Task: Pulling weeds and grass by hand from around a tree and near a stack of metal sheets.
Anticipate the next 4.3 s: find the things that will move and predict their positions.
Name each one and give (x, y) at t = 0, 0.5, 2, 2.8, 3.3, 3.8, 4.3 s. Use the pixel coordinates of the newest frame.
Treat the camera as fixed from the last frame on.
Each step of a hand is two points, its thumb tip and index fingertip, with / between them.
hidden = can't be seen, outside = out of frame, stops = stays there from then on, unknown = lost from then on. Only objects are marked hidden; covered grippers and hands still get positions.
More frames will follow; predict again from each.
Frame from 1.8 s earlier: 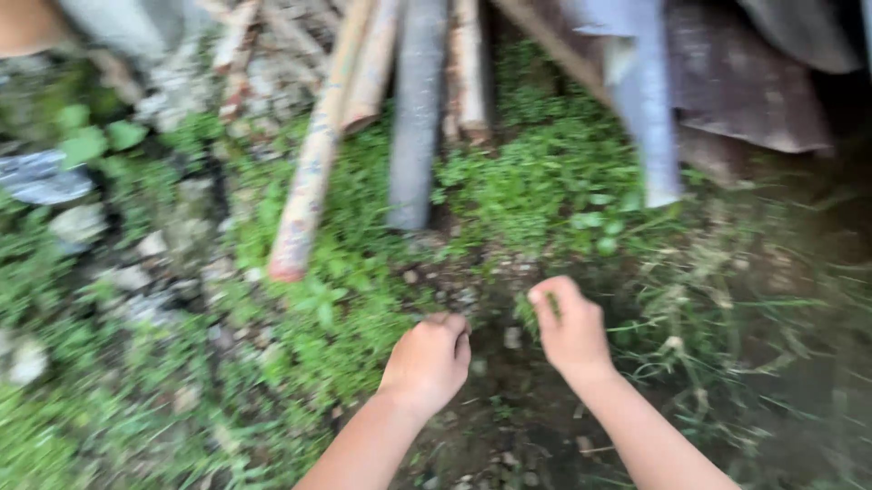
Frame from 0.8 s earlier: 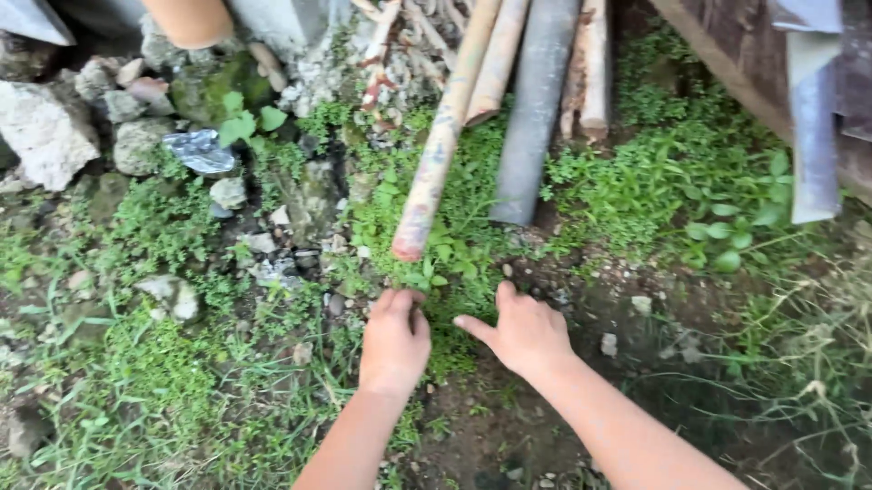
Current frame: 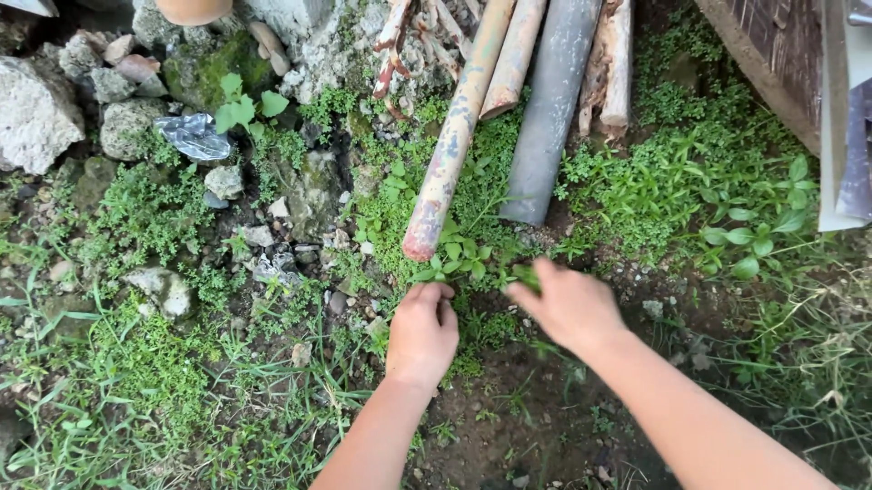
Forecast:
leafy green weed bunch: (525, 276) (560, 245) (770, 322) outside hidden hidden hidden
handful of small weeds: hidden hidden hidden (470, 345) (470, 345) (464, 324) (460, 321)
left hand: (444, 305)/(448, 297) (439, 302)/(444, 293) (668, 350)/(674, 341) (561, 376)/(563, 361) (457, 357)/(458, 344) (480, 337)/(471, 331) (479, 351)/(475, 345)
right hand: (516, 283)/(544, 286) (539, 255)/(550, 254) (709, 319)/(714, 311) (593, 366)/(609, 345) (487, 352)/(506, 332) (584, 284)/(594, 300) (542, 302)/(559, 300)

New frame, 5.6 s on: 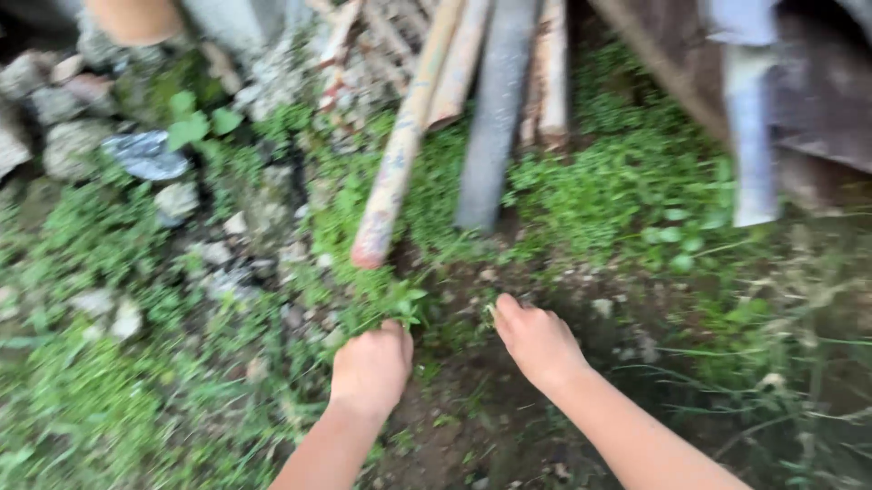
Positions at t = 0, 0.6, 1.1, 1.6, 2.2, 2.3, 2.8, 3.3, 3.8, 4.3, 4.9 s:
handful of small weeds: (381, 316) (692, 347) (742, 331) hidden hidden hidden hidden hidden hidden hidden hidden
clump of narrow-leaved weeds: (589, 204) (589, 204) (589, 204) (569, 169) (570, 215) (588, 229) (565, 214) (557, 209) (721, 274) hidden hidden
left hand: (407, 335)/(395, 347) (685, 294)/(652, 308) (577, 272)/(560, 285) (536, 239)/(528, 258) (535, 249)/(526, 265) (535, 251)/(525, 269) (535, 248)/(526, 266) (541, 250)/(534, 266) (593, 258)/(579, 274) (536, 253)/(523, 268) (530, 258)/(520, 276)
right hand: (499, 318)/(510, 314) (729, 303)/(740, 318) (601, 289)/(629, 258) (528, 208)/(572, 172) (567, 242)/(563, 228) (585, 249)/(581, 237) (558, 240)/(558, 226) (573, 246)/(566, 226) (696, 310)/(731, 274) (570, 203)/(573, 164) (585, 183)/(596, 204)

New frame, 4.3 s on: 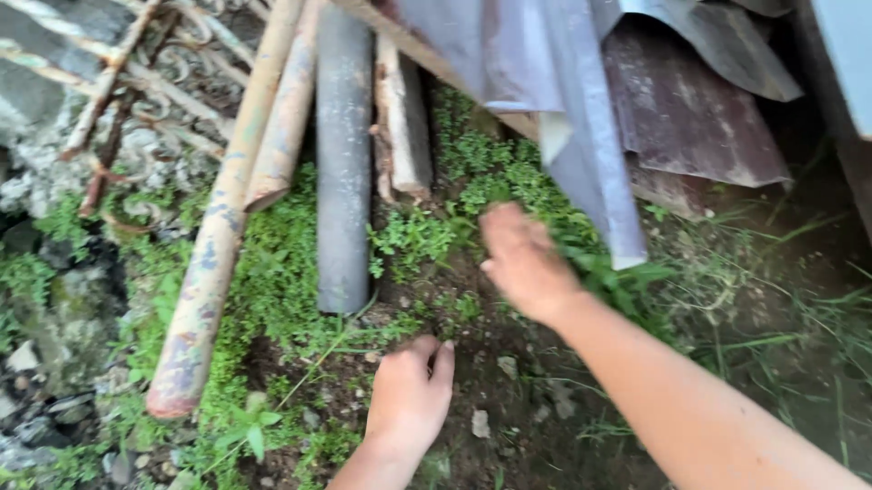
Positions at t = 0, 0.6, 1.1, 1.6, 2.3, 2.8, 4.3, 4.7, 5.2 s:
handful of grass and small weeds: hidden hidden hidden hidden hidden hidden hidden (211, 424) (201, 399)
left hand: (449, 344)/(440, 361) (444, 350)/(438, 371) (463, 341)/(456, 357) (467, 328)/(459, 336) (461, 320)/(454, 329) (462, 318)/(458, 333) (520, 337)/(509, 340) (303, 420)/(298, 387) (261, 399)/(230, 391)
right hand: (486, 262)/(482, 216) (503, 229)/(521, 246) (573, 266)/(586, 277) (501, 302)/(514, 308) (574, 263)/(583, 276) (566, 240)/(584, 235) (594, 347)/(627, 290) (348, 459)/(339, 425) outside

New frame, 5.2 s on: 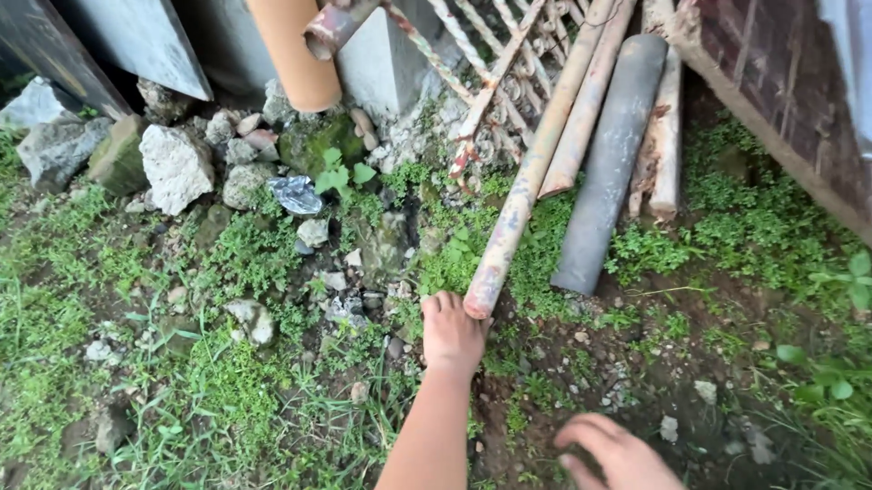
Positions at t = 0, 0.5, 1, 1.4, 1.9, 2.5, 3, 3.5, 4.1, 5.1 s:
handful of grass and small weeds: (443, 299) (493, 326) (462, 266) (451, 264) (456, 302) (451, 366) (453, 362) (455, 358) (467, 376) (467, 432)
left hand: (488, 319)/(455, 304) (496, 337)/(491, 346) (500, 288)/(466, 272) (478, 277)/(471, 279) (482, 303)/(454, 304) (437, 293)/(431, 300) (483, 356)/(448, 367) (464, 353)/(458, 370) (489, 395)/(447, 386) (446, 374)/(448, 368)
right hand: (565, 461)/(562, 439) (566, 453)/(563, 438) (548, 380)/(545, 371) (545, 395)/(542, 388) (544, 390)/(542, 384) (544, 403)/(539, 397) (548, 430)/(543, 421) (547, 443)/(543, 434) (537, 444)/(532, 434) (514, 414)/(510, 408)

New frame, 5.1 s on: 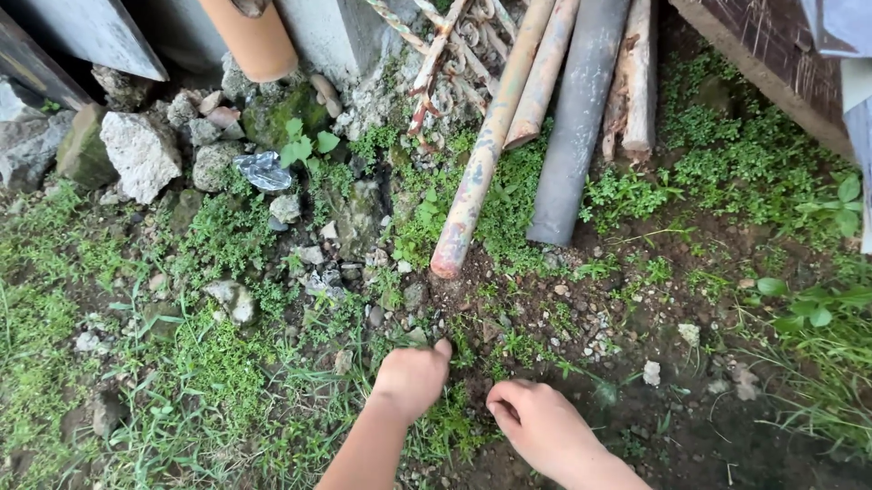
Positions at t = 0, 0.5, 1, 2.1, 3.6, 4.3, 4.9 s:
handful of grass and small weeds: (447, 429) (449, 424) (453, 404) hidden hidden hidden hidden
bunch of fine-leaved weeds: (511, 245) (511, 245) (511, 245) (522, 251) (484, 243) (537, 272) (508, 279)
left hand: (430, 368)/(432, 361) (443, 418)/(434, 405) (437, 392)/(435, 377) (477, 328)/(474, 318) (456, 292)/(450, 283) (467, 292)/(460, 286) (473, 299)/(472, 298)
right hand: (495, 408)/(492, 402) (450, 472)/(441, 359) (485, 411)/(465, 385) (513, 292)/(539, 282) (490, 269)/(509, 239) (545, 302)/(552, 295) (532, 303)/(536, 287)

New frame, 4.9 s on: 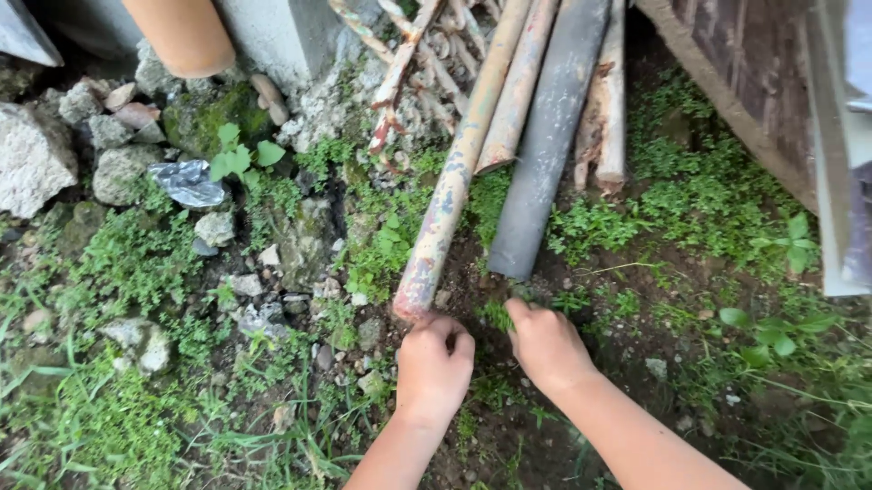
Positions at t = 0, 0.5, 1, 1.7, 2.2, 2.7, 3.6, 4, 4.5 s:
bunch of fine-leaved weeds: (499, 316) (657, 330) hidden hidden hidden hidden hidden hidden hidden
small clump of green weeds: (590, 227) (590, 227) (590, 227) (590, 213) (603, 213) (576, 252) (660, 224) (576, 208) (598, 227)
left hand: (461, 336)/(460, 333) (554, 348)/(551, 346) (552, 316)/(548, 268) (537, 320)/(525, 244) (533, 324)/(523, 246) (538, 336)/(526, 248) (538, 337)/(527, 249) (542, 344)/(527, 252) (541, 336)/(530, 254)
right hand: (517, 331)/(519, 313) (666, 349)/(666, 327) (607, 283)/(643, 249) (569, 243)/(575, 260) (554, 241)/(598, 234) (562, 283)/(566, 285) (637, 233)/(643, 240) (539, 247)/(542, 204) (562, 235)/(564, 224)

